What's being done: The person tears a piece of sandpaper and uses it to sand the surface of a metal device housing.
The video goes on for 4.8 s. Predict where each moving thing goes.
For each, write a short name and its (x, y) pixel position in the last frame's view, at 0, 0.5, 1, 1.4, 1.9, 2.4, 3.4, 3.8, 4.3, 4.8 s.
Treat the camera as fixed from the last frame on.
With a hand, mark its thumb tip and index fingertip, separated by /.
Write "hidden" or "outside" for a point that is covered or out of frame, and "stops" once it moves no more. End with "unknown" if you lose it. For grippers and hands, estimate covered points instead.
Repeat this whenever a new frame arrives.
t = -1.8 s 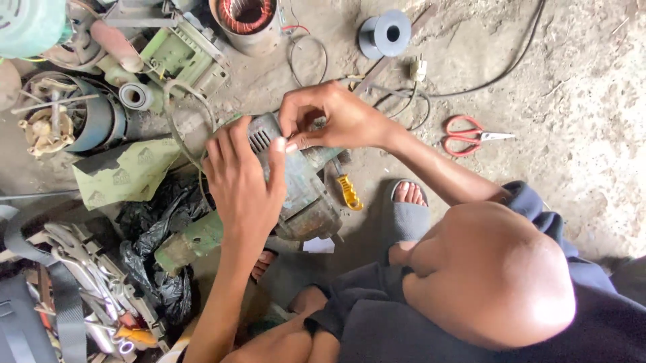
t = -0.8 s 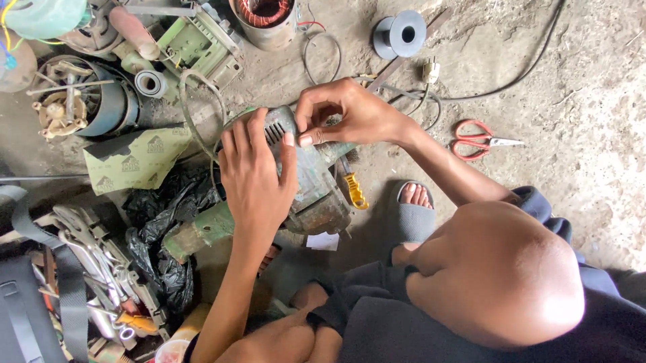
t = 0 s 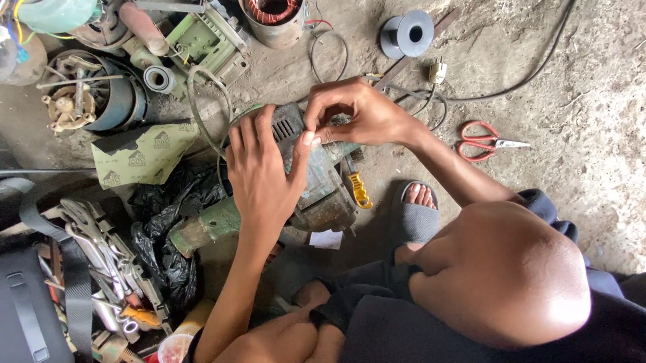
small folded piece of sandpaper: hidden hidden hidden hidden hidden hidden (306, 149) (304, 144) (302, 137) (299, 130)
left hand: (309, 133)/(273, 105) (293, 129)/(272, 107) (284, 129)/(270, 109) (284, 130)/(270, 110) (282, 130)/(270, 109) (279, 133)/(266, 110) (278, 139)/(270, 122) stops
right hand: (322, 136)/(309, 132) (316, 145)/(312, 137) (316, 142)/(313, 133) (317, 128)/(311, 125) (316, 140)/(315, 129) (306, 133)/(307, 122) (309, 154)/(309, 143) (303, 148)/(308, 135) (307, 142)/(310, 132) (307, 155)/(309, 143)

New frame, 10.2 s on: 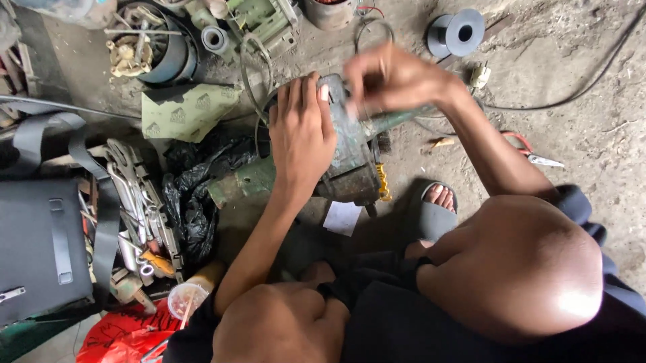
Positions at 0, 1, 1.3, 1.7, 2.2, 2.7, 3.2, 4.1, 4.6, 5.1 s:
worn green and gray metal power drill: (339, 146) (336, 140) (335, 137) (335, 137) (335, 139) (341, 128) (329, 139) (332, 147) stops
small folded piece of sandpaper: hidden (363, 46) (370, 70) (379, 82) (381, 78) (366, 113) (351, 129) (342, 124) (337, 124) (326, 120)
left hand: (323, 96)/(317, 76) (335, 58)/(313, 59) (326, 61)/(311, 42) (356, 109)/(304, 36) (330, 69)/(324, 63) (339, 104)/(307, 67) (323, 189)/(268, 149) (324, 188)/(266, 165) stops
right hand: (354, 121)/(367, 108) (363, 60)/(372, 42) (371, 68)/(380, 57) (382, 76)/(390, 66) (382, 78)/(391, 68) (370, 118)/(373, 104) (349, 125)/(355, 115) (341, 130)/(357, 130) (340, 129)/(357, 127) (332, 122)/(343, 127)

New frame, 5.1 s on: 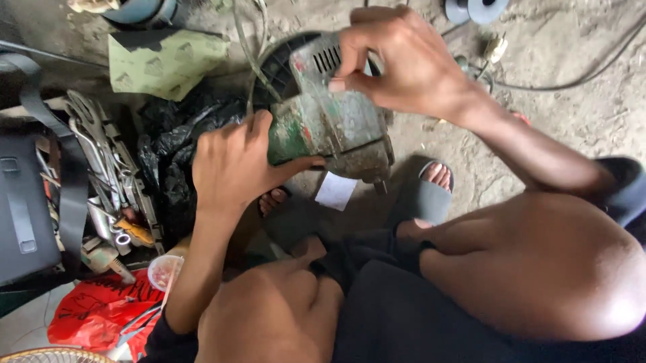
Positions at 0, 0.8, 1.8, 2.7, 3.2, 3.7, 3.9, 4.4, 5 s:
small folded piece of sandpaper: (333, 81) hidden hidden hidden hidden hidden hidden (371, 84) (373, 88)
left hand: (322, 157)/(259, 130) (315, 154)/(257, 128) (292, 173)/(253, 131) (304, 148)/(257, 128) (305, 144)/(262, 128) (309, 147)/(258, 124) (309, 144)/(257, 122) (297, 143)/(257, 118) (292, 139)/(261, 119)
right hand: (339, 84)/(352, 90) (354, 85)/(344, 93) (344, 112)/(358, 96) (344, 107)/(357, 94) (352, 95)/(360, 83) (354, 87)/(354, 82) (348, 93)/(354, 103) (374, 85)/(374, 70) (377, 95)/(371, 85)

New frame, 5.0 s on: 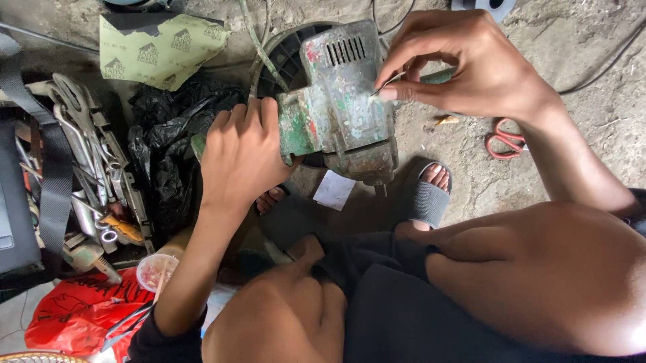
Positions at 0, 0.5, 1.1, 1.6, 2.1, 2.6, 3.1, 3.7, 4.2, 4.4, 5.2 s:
worn green and gray metal power drill: (343, 109) (344, 109) (339, 112) (348, 109) (351, 112) (355, 117) (357, 124) (360, 119) (360, 115) (351, 114) (359, 112)
small folded piece of sandpaper: (385, 87) (381, 92) (387, 66) (384, 69) (378, 70) (371, 72) (369, 79) (376, 66) (375, 66) (366, 79) (366, 62)
left hand: (293, 136)/(263, 114) (290, 137)/(264, 115) (314, 167)/(262, 122) (396, 137)/(310, 21) (416, 117)/(344, 25) (413, 123)/(342, 35) (413, 121)/(347, 42) (414, 113)/(348, 33) (414, 109)/(345, 29) (409, 105)/(343, 26) (415, 112)/(346, 27)
right hand: (387, 94)/(383, 83) (388, 96)/(375, 83) (394, 69)/(392, 61) (387, 67)/(391, 48) (376, 80)/(395, 63) (364, 89)/(390, 72) (370, 100)/(385, 77) (379, 89)/(388, 70) (377, 79)/(375, 63) (377, 87)/(376, 71) (370, 74)/(373, 64)

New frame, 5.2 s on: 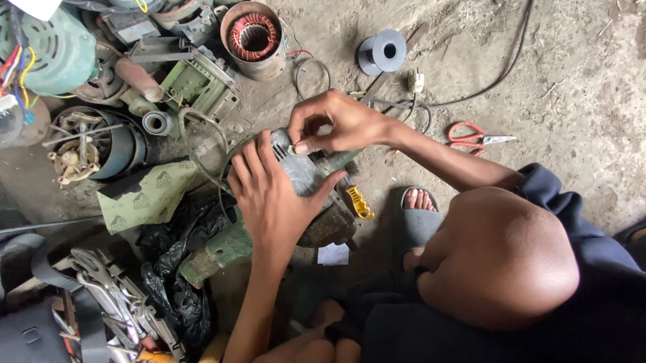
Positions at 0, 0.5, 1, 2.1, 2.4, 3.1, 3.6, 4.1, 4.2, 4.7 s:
small folded piece of sandpaper: (294, 149) (294, 156) (301, 159) (290, 144) (284, 136) (303, 164) (295, 157) (286, 150) (300, 170) (285, 152)
right hand: (302, 155)/(299, 149) (304, 161)/(301, 153) (304, 160)/(314, 146) (299, 155)/(315, 139) (296, 153)/(308, 139) (305, 168)/(317, 149) (297, 160)/(308, 142) (293, 163)/(305, 145) (302, 174)/(311, 152) (295, 165)/(306, 147)

